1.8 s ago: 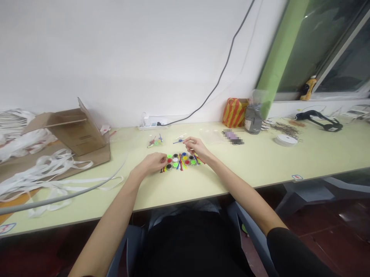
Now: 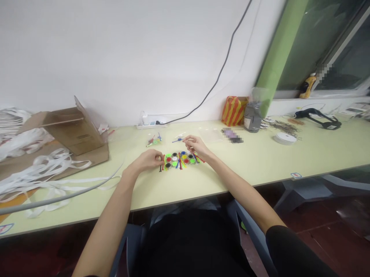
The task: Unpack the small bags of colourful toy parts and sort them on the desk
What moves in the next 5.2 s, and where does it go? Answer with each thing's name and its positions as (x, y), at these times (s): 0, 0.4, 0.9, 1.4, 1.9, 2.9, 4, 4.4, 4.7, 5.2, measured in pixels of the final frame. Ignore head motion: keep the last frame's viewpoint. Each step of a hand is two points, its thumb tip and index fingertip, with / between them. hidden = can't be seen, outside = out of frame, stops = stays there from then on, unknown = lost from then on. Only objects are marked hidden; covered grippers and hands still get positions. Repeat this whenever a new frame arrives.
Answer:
blue plastic disc: (179, 138) (179, 138) (179, 138) (179, 138) (177, 141) (173, 147) (163, 145) (160, 144) (155, 149) (153, 161)
blue plastic stick: (176, 141) (176, 141) (176, 141) (176, 141) (174, 144) (173, 144) (174, 149) (181, 142) (183, 139) (186, 140)
left hand: (165, 162)/(163, 163) (164, 162)/(164, 163) (164, 161)/(163, 163) (155, 152)/(161, 154) (159, 151)/(164, 152) (174, 151)/(176, 150) (175, 153)/(176, 156) (163, 146)/(162, 145) (159, 151)/(157, 149) (156, 163)/(156, 161)
right hand: (185, 143)/(185, 143) (185, 143)/(185, 143) (185, 143)/(185, 143) (188, 141)/(182, 137) (180, 142)/(178, 141) (174, 148)/(175, 148) (173, 148)/(178, 152) (179, 141)/(183, 146) (181, 140)/(185, 144) (182, 140)/(185, 144)

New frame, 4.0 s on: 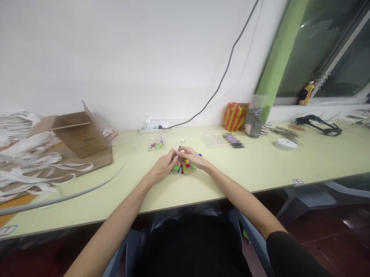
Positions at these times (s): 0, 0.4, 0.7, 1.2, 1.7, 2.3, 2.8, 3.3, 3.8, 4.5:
blue plastic disc: (166, 149) (163, 148) (158, 152) (156, 164) (157, 165) (159, 165) hidden hidden hidden hidden
blue plastic stick: (177, 153) (184, 146) (186, 144) (188, 144) (185, 145) (184, 146) (177, 155) (174, 158) (166, 155) (165, 162)
left hand: (178, 157)/(178, 159) (166, 150)/(165, 148) (161, 155)/(160, 152) (158, 166)/(158, 164) (159, 167)/(156, 166) (161, 157)/(160, 163) (173, 162)/(169, 166) (173, 161)/(170, 166) (166, 159)/(162, 163) (166, 163)/(161, 168)
right hand: (176, 152)/(180, 156) (182, 146)/(186, 150) (184, 144)/(187, 148) (184, 144)/(187, 148) (183, 147)/(185, 150) (180, 148)/(182, 153) (178, 150)/(180, 153) (178, 155)/(178, 153) (179, 154)/(179, 149) (181, 153)/(180, 152)

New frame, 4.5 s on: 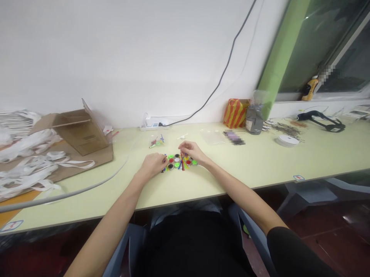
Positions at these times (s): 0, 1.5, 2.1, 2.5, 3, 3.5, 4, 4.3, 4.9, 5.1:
white plastic disc: (183, 136) (183, 136) (183, 136) (177, 143) (169, 151) (174, 150) (160, 147) (159, 151) (156, 169) (156, 168)
white plastic stick: (186, 135) (186, 135) (179, 140) (174, 144) (168, 149) (176, 146) (182, 145) (183, 141) stops
left hand: (167, 160)/(162, 166) (167, 156)/(160, 167) (168, 156)/(160, 167) (167, 155)/(161, 166) (172, 156)/(170, 146) (174, 155)/(174, 154) (163, 149)/(164, 149) (163, 152)/(161, 150) (157, 170)/(158, 168) (157, 169)/(157, 167)
right hand: (181, 150)/(180, 150) (184, 148)/(182, 147) (187, 145)/(184, 142) (187, 140)/(181, 136) (172, 149)/(172, 147) (174, 151)/(176, 152) (178, 146)/(181, 149) (181, 143)/(185, 146) stops

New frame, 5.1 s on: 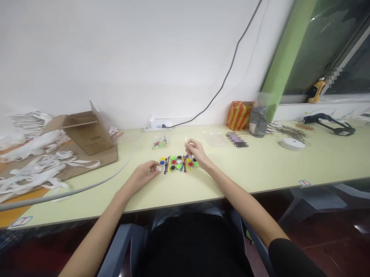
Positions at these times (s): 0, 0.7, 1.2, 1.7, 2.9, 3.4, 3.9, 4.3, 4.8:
white plastic stick: (187, 142) (184, 144) (179, 149) (166, 149) (168, 160) (168, 160) (169, 164) (168, 163) (168, 167)
left hand: (160, 170)/(159, 167) (156, 170)/(157, 172) (155, 170)/(156, 173) (151, 169)/(152, 172) (159, 173)/(162, 171) (159, 172)/(159, 174) (157, 172)/(159, 174) (157, 172)/(159, 174) (163, 177)/(157, 182)
right hand: (185, 144)/(188, 147) (182, 146)/(184, 149) (179, 147)/(179, 153) (161, 153)/(165, 154) (165, 149)/(167, 154) (164, 150)/(168, 152) (163, 153)/(166, 155) (164, 154)/(166, 156) (165, 160)/(166, 160)

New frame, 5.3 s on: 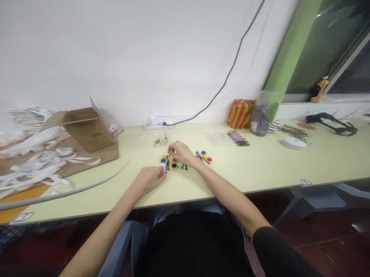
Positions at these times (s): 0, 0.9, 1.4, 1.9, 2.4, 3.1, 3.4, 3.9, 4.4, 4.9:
clear plastic bag: (160, 139) (160, 139) (160, 139) (160, 139) (168, 141) (179, 143) (183, 141) (185, 137) (199, 114) (166, 134)
bunch of colourful toy parts: (161, 140) (161, 140) (161, 140) (162, 140) (169, 142) (178, 144) (181, 142) (182, 140) stops
empty clear plastic bag: (183, 137) (183, 137) (180, 135) (213, 136) stops
left hand: (164, 173)/(160, 177) (167, 169)/(162, 174) (158, 146)/(158, 156) (159, 142)/(160, 139) (165, 148)/(166, 143) (165, 148)/(168, 144) (166, 149)/(168, 143) (167, 150)/(167, 143) (166, 146)/(168, 143) (167, 142)/(167, 143)
right hand: (169, 152)/(169, 154) (172, 150)/(171, 153) (183, 138)/(181, 139) (220, 139)/(216, 136) (187, 144)/(187, 146) (190, 140)/(190, 139) (192, 141)/(195, 137) (192, 135)/(194, 128) (206, 113)/(209, 106) (174, 143)/(175, 139)

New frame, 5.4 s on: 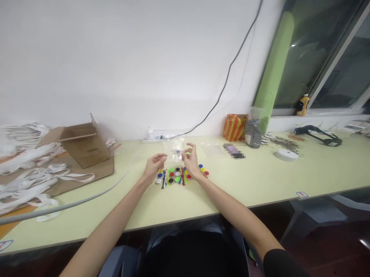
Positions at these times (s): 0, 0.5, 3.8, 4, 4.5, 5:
clear plastic bag: (174, 150) (168, 157) hidden hidden hidden hidden
right hand: (183, 154)/(186, 145) (178, 160)/(181, 148) (206, 154)/(204, 150) (191, 158)/(188, 156) (183, 162)/(181, 163) (184, 161)/(184, 163)

